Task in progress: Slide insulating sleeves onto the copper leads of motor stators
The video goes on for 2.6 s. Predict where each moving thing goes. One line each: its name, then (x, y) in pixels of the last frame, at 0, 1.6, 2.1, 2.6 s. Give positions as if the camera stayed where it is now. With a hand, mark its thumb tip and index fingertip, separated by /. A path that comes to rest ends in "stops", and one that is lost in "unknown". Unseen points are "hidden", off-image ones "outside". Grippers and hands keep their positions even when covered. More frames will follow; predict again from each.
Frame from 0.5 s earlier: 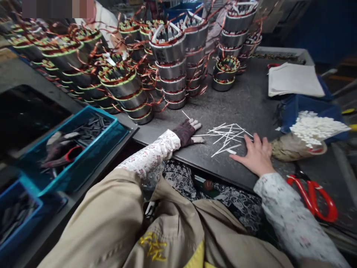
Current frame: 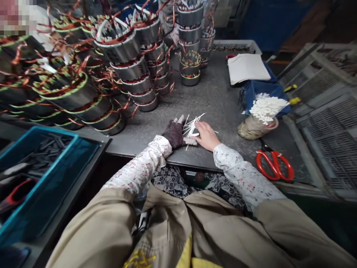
bunch of thin white sleeve offcuts: (191, 129) (198, 135) stops
left hand: (197, 143)/(183, 117) (191, 134)/(194, 122) (178, 125)/(175, 114) (192, 135)/(185, 113)
right hand: (192, 136)/(193, 124) (198, 144)/(197, 127) (221, 129)/(215, 123) (220, 129)/(215, 124)

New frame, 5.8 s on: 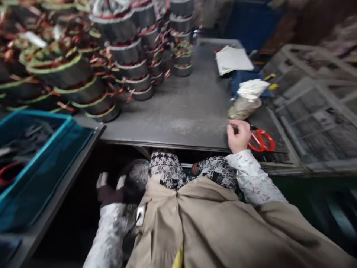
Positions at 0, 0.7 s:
left hand: (126, 174)/(105, 159) (169, 131)/(164, 121)
right hand: (228, 125)/(228, 124) (235, 142)/(230, 137)

